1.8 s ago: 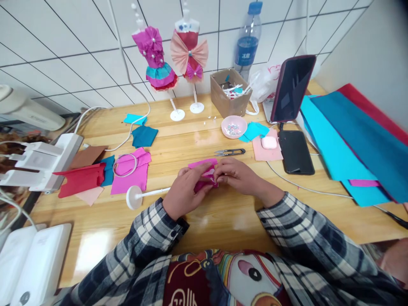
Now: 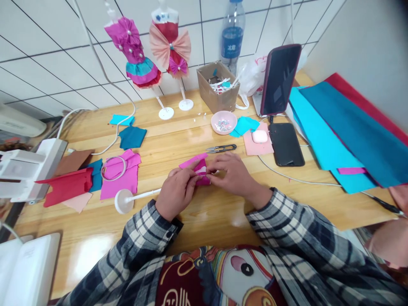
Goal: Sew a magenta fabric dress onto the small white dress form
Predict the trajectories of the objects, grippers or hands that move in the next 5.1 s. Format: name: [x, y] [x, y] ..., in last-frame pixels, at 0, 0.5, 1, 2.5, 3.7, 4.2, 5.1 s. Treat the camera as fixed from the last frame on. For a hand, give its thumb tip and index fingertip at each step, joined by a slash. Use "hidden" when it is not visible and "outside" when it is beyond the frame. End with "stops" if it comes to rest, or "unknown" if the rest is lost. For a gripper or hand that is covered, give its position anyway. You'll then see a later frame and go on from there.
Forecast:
left hand: [197, 178]/[198, 178] [202, 182]/[204, 165] [203, 182]/[207, 176] [205, 179]/[207, 173] [193, 182]/[198, 177] [197, 184]/[197, 180] [196, 184]/[195, 186]
right hand: [207, 175]/[206, 174] [210, 175]/[208, 173] [208, 173]/[209, 174] [206, 168]/[204, 162] [203, 171]/[203, 163] [201, 160]/[196, 148] [210, 174]/[201, 173]

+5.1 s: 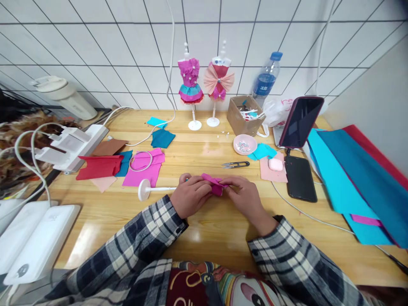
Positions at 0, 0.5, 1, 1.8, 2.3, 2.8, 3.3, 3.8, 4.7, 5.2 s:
small white dress form with magenta fabric: [210, 185] [209, 186] [206, 189] [209, 187] [204, 185] [203, 190] [199, 189] [203, 195] [211, 196] [212, 196]
black thread snips: [237, 164] [237, 164] [237, 164] [237, 164] [237, 164] [237, 164] [237, 164] [237, 164] [230, 194] [230, 196]
left hand: [212, 192]/[210, 193] [212, 194]/[211, 194] [207, 184]/[210, 184] [214, 184]/[213, 182] [207, 194]/[208, 177] [201, 189]/[203, 180] [199, 198]/[203, 178] [211, 192]/[214, 191] stops
right hand: [226, 186]/[218, 183] [226, 189]/[218, 185] [223, 192]/[218, 187] [224, 187]/[217, 184] [226, 184]/[221, 180] [215, 200]/[212, 179] [218, 199]/[216, 178] [229, 178]/[224, 169] [234, 195]/[232, 194] [226, 198]/[228, 196]

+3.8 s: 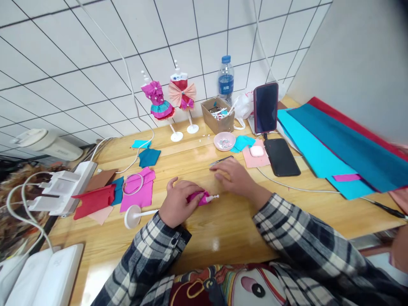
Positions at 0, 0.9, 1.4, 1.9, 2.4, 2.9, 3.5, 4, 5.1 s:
small white dress form with magenta fabric: [194, 199] [202, 197] [203, 197] [203, 198] [204, 198] [204, 198] [204, 199] [202, 196] [197, 197]
black thread snips: [222, 161] [220, 190] [221, 192] [221, 192] [220, 192] [219, 192] [220, 192] [220, 191] [218, 188]
right hand: [215, 176]/[209, 169] [222, 190]/[222, 190] [216, 195]/[220, 193] [216, 194]/[219, 193] [216, 195]/[219, 192] [214, 194]/[218, 192] [214, 194]/[217, 193] [215, 194]/[219, 193] [210, 192]/[215, 189]

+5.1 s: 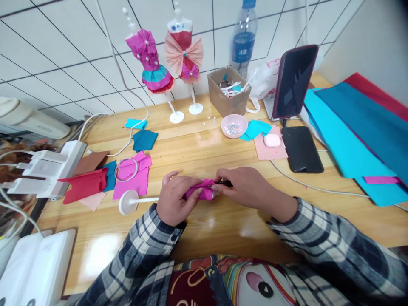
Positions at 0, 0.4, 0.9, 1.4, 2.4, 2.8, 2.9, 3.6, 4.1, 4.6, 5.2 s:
left hand: [198, 188]/[202, 184] [198, 185]/[203, 184] [198, 185]/[202, 184] [198, 185]/[202, 184] [200, 186]/[204, 184] [197, 187]/[197, 176] [195, 186]/[196, 180] [196, 186]/[198, 184] stops
right hand: [214, 187]/[219, 183] [212, 187]/[218, 183] [213, 186]/[218, 183] [214, 186]/[216, 183] [210, 186]/[216, 184] [211, 185]/[217, 184] [211, 185]/[217, 184] [210, 184]/[215, 181] [208, 183]/[211, 181] stops

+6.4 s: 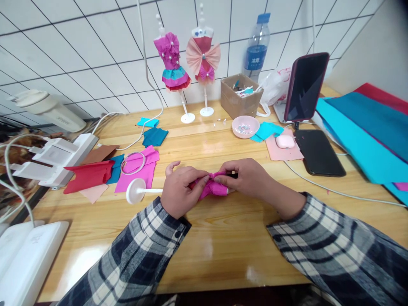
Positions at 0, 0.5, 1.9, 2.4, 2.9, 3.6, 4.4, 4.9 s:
small white dress form with magenta fabric: [208, 186] [202, 185] [209, 185] [208, 187] [207, 187] [207, 187] [206, 188] [207, 197]
black thread snips: [231, 173] [231, 175] [229, 171] [226, 171] [223, 170] [221, 169] [238, 157] [240, 160]
left hand: [207, 178]/[209, 179] [200, 176]/[200, 180] [206, 177]/[208, 178] [207, 175]/[209, 176] [207, 174]/[208, 175] [205, 172]/[207, 172] [203, 174]/[207, 173] [208, 197]/[207, 172]
right hand: [215, 178]/[219, 182] [214, 179]/[219, 181] [215, 176]/[215, 176] [213, 177]/[213, 175] [212, 176]/[213, 176] [210, 174]/[210, 173] [227, 163]/[221, 154] [230, 156]/[228, 155]

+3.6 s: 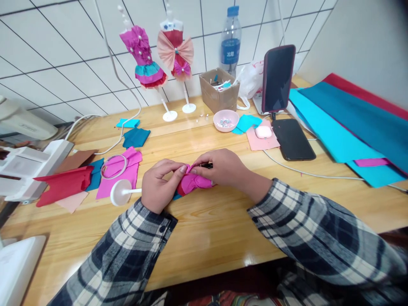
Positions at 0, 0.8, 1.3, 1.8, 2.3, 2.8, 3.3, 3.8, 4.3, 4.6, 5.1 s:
small white dress form with magenta fabric: [189, 183] [189, 184] [188, 192] [187, 196] [143, 158] [139, 161] [135, 165] [131, 148] [120, 145] [124, 159] [127, 179]
black thread snips: [205, 165] [221, 151] [223, 154] stops
small magenta fabric scrap: hidden hidden [203, 155] [231, 121] outside [124, 6] hidden hidden hidden hidden hidden
left hand: [186, 168]/[189, 168] [184, 171]/[189, 169] [190, 192]/[187, 168] [172, 210]/[176, 179] [133, 182]/[140, 185] [132, 178]/[147, 185] [131, 177]/[146, 187] [138, 171]/[155, 174] [136, 177]/[155, 161] [112, 130]/[127, 118] [135, 158]/[131, 132]
right hand: [191, 169]/[193, 169] [208, 157]/[202, 149] [209, 150]/[207, 149] [229, 121]/[230, 117] [141, 4]/outside outside/[129, 5] unknown

